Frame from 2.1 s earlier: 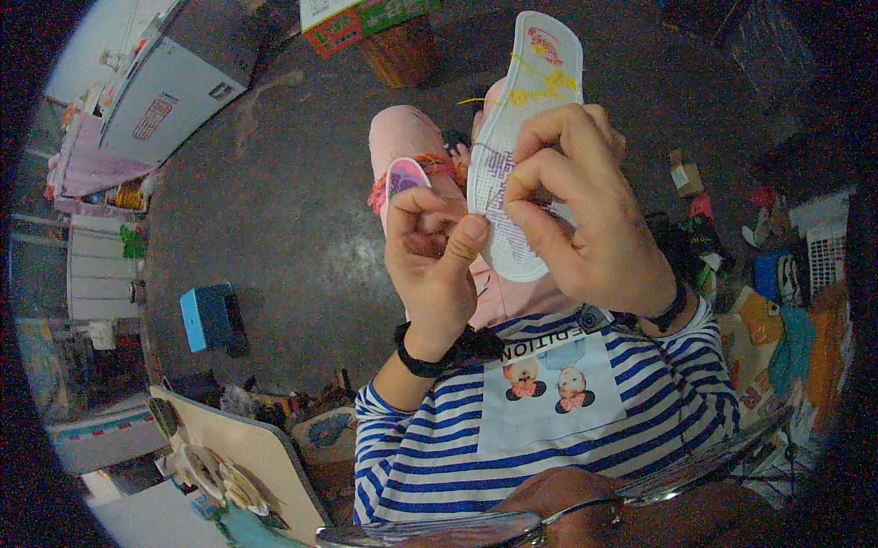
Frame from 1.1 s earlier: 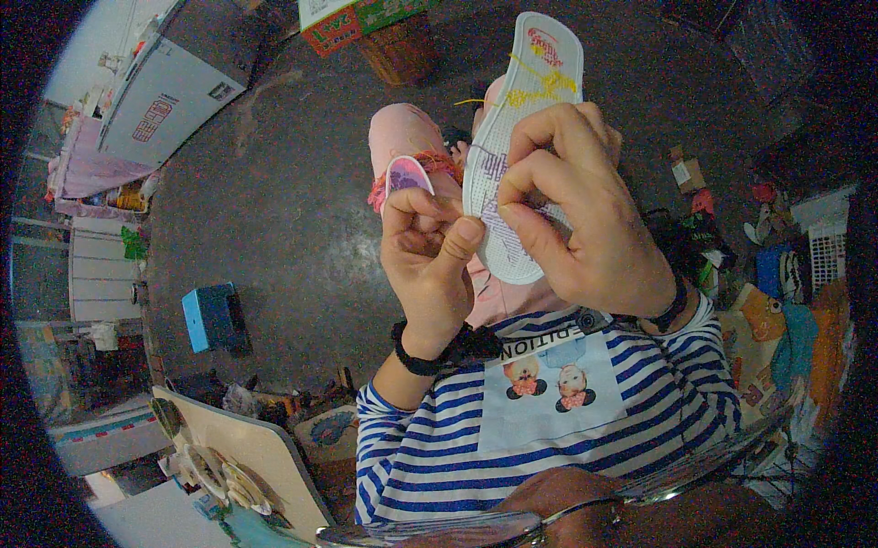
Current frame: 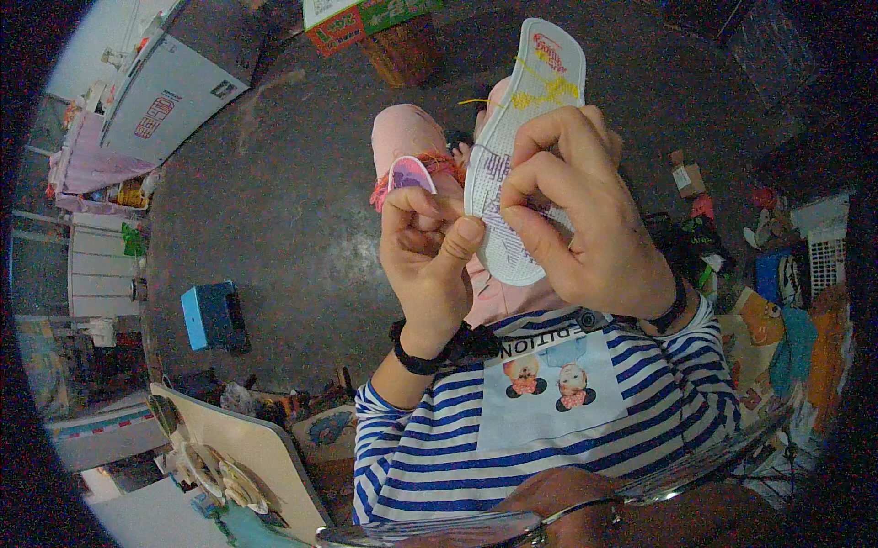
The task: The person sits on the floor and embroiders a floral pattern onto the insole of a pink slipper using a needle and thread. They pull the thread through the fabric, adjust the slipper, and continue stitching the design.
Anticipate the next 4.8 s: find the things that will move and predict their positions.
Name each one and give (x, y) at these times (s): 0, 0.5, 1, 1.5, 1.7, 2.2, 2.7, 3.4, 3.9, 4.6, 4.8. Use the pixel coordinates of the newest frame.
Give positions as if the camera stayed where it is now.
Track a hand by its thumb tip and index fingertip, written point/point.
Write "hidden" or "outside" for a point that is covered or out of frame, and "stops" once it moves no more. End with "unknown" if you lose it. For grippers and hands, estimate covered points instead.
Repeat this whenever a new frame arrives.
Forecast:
floral insole with white backing: (512, 141) (511, 143) (508, 139) (505, 136) (505, 135) (503, 132) (489, 129) (476, 126) (514, 110) (536, 138) (567, 135)
sewing needle: (499, 208) (499, 208) (496, 204) (494, 201) (494, 200) (492, 193) (478, 194) hidden hidden hidden hidden
left hand: (473, 223)/(432, 211) (475, 223)/(430, 211) (473, 221)/(427, 212) (472, 217)/(424, 213) (472, 218)/(424, 213) (472, 218)/(421, 216) (458, 224)/(404, 223) (447, 238)/(390, 236) (471, 252)/(418, 253) (463, 236)/(417, 225) (486, 228)/(451, 205)

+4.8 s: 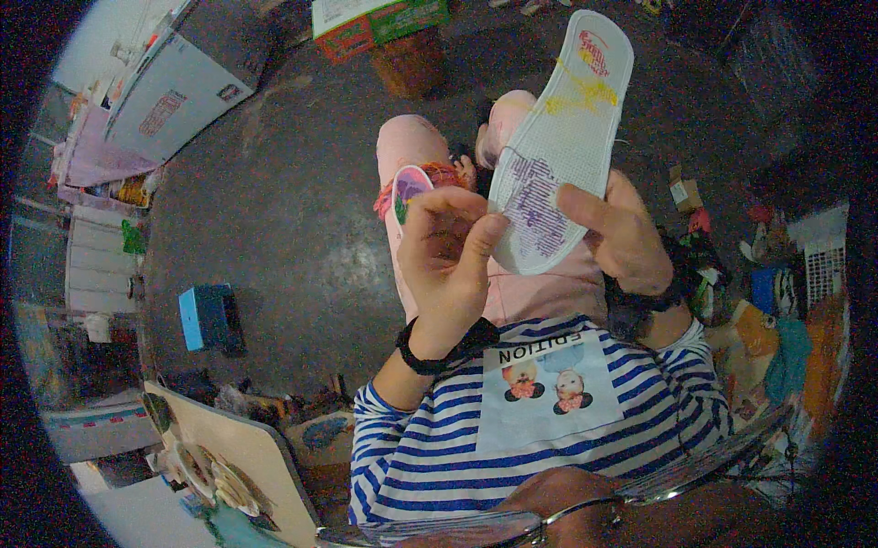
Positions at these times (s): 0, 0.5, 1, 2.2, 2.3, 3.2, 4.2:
floral insole with white backing: (567, 144) (563, 137) (593, 119) (632, 121) (628, 126) (618, 123) (609, 110)
sewing needle: hidden (521, 216) (544, 213) hidden hidden hidden (500, 205)
left hand: (497, 221)/(468, 201) (537, 225)/(517, 184) (552, 227)/(536, 184) (561, 239)/(547, 231) (559, 242)/(546, 232) (549, 219)/(543, 210) (493, 212)/(487, 211)
right hand: (562, 186)/(537, 156) (554, 162)/(525, 138) (579, 173)/(548, 142) (590, 190)/(579, 152) (591, 188)/(580, 151) (587, 163)/(575, 138) (580, 155)/(567, 128)

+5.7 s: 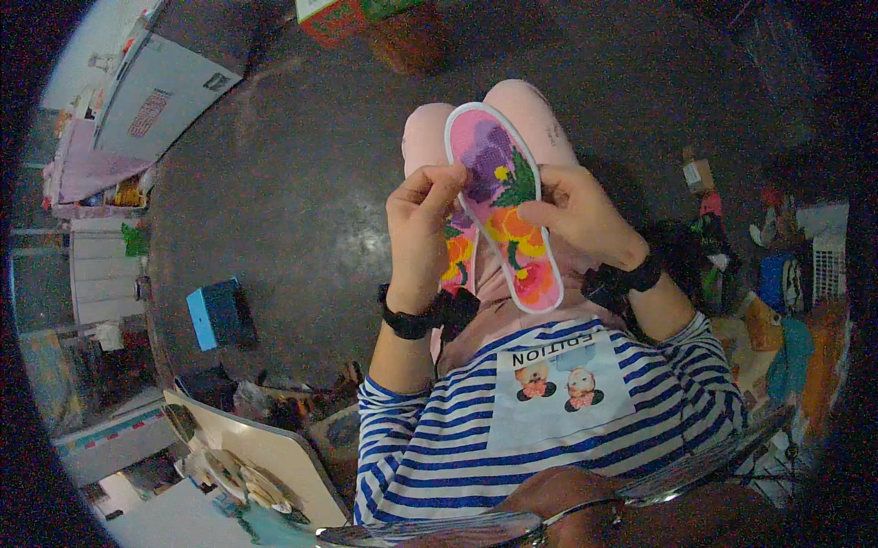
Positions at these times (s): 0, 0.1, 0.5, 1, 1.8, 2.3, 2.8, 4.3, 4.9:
floral insole with white backing: (505, 203) (501, 211) (537, 270) (471, 341) (503, 248) (567, 187) stops
sewing needle: (465, 170) (446, 202) (420, 352) (313, 453) (346, 372) (485, 270) (510, 205) hidden hidden
left hand: (450, 183)/(458, 189) (434, 207)/(439, 213) (416, 357)/(410, 352) (315, 455)/(319, 454) (351, 380)/(350, 373) (487, 274)/(482, 274) (512, 208)/(507, 208) (457, 257)/(463, 250) (469, 249)/(467, 255)
right hand: (515, 221)/(506, 208) (517, 230)/(507, 216) (522, 338)/(516, 316) (435, 463)/(428, 446) (503, 328)/(524, 301) (633, 404)/(628, 397) (666, 356)/(651, 349) (579, 200)/(578, 202) (608, 184)/(606, 189)

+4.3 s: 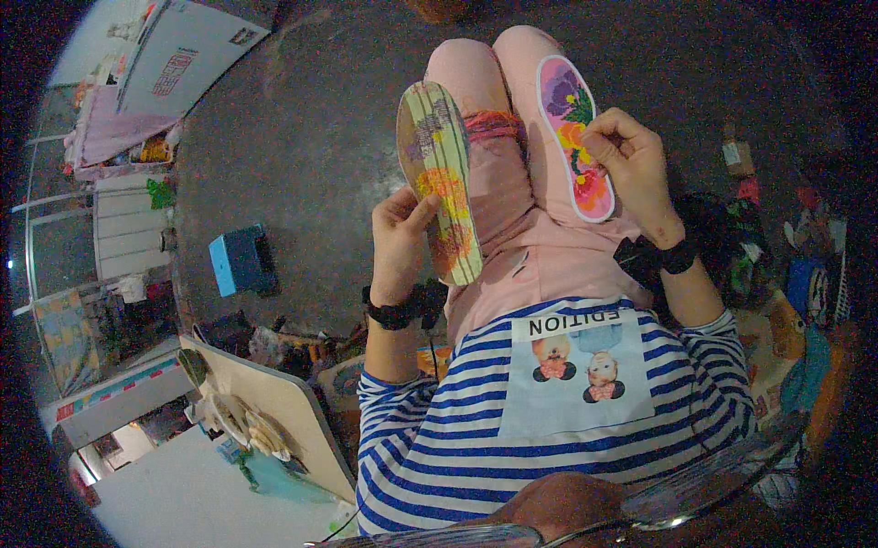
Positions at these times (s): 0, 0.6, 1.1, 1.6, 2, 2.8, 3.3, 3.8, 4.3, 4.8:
floral insole with green striped backing: (439, 184) (454, 176) (439, 151) (493, 194) stops
bundle of colored threads on a card: (491, 125) (491, 125) (491, 125) (491, 125) (470, 129) (441, 130) (463, 126) (474, 122) (470, 122) (491, 149)
left hand: (435, 196)/(444, 190) (448, 187)/(447, 195) (448, 189)/(438, 174) (467, 156)/(455, 136) (460, 134)/(457, 129) (396, 126)/(399, 129) (446, 130)/(430, 99) (487, 112)/(486, 108) (481, 116)/(512, 104) (507, 137)/(546, 146)
right hand: (585, 137)/(584, 139) (624, 123)/(622, 130) (622, 122)/(619, 128) (621, 127)/(618, 131) (618, 123)/(615, 128) (625, 122)/(621, 126) (619, 127)/(615, 132) (617, 135)/(614, 133) (594, 155)/(587, 150) (564, 137)/(552, 131)

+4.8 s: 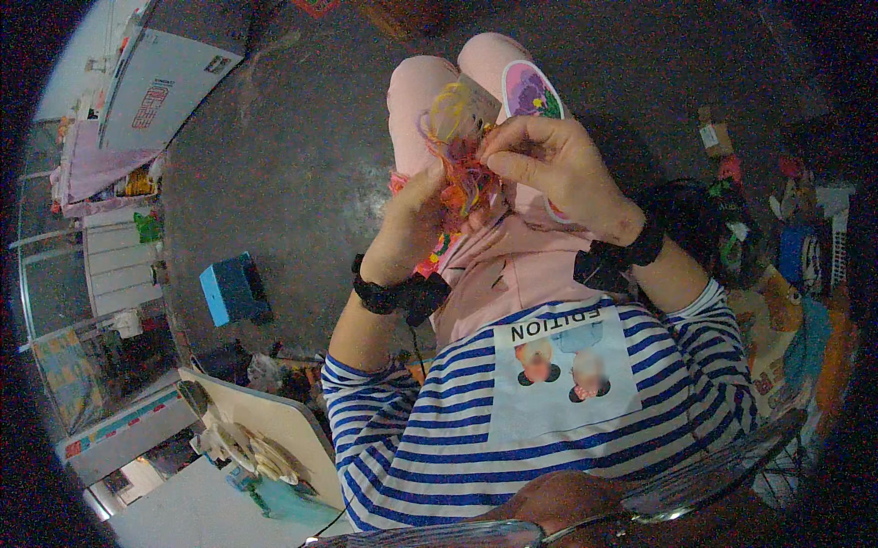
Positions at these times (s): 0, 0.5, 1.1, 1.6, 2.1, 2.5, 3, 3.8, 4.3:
bundle of colored threads on a card: (460, 164) (458, 166) (481, 167) (495, 165) (502, 174) (499, 174) (495, 173) (468, 158) (420, 121)
strand of purple thread: hidden hidden hidden hidden hidden hidden hidden (591, 154) (634, 83)
left hand: (440, 172)/(483, 172) (451, 168)/(474, 169) (493, 210)/(482, 184) (496, 213)/(481, 197) (500, 209)/(485, 199) (499, 215)/(485, 198) (496, 216)/(488, 188) (452, 189)/(443, 177) (397, 138)/(389, 134)
right hand: (495, 164)/(484, 159) (499, 164)/(496, 154) (515, 142)/(517, 130) (526, 139)/(525, 127) (532, 147)/(530, 142) (539, 145)/(535, 137) (535, 157)/(538, 153) (628, 133)/(621, 143) (762, 96)/(764, 111)

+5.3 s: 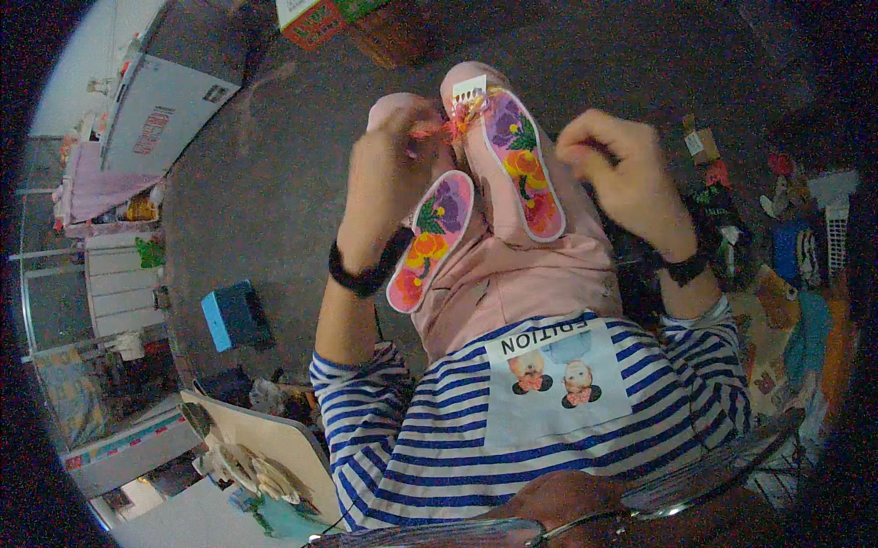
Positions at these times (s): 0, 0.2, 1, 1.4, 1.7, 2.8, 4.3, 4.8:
bundle of colored threads on a card: (446, 126) (428, 148) stops
strand of purple thread: (560, 151) (484, 206) (268, 318) (465, 331) (442, 359) (460, 308) (464, 315) (478, 332)
sewing needle: hidden hidden hidden hidden hidden (457, 304) (451, 326) (464, 347)
left hand: (437, 147)/(430, 113) (509, 219)/(506, 198) (197, 342)/(209, 334) (342, 336)/(318, 306) (440, 370)/(443, 350) (440, 315)/(455, 301) (436, 333)/(423, 328) (457, 355)/(430, 352)
right hand: (567, 146)/(567, 147) (490, 191)/(491, 184) (646, 177)/(645, 181) (516, 312)/(504, 327) (464, 350)/(448, 366) (468, 293)/(474, 293) (491, 325)/(457, 300) (502, 340)/(468, 319)

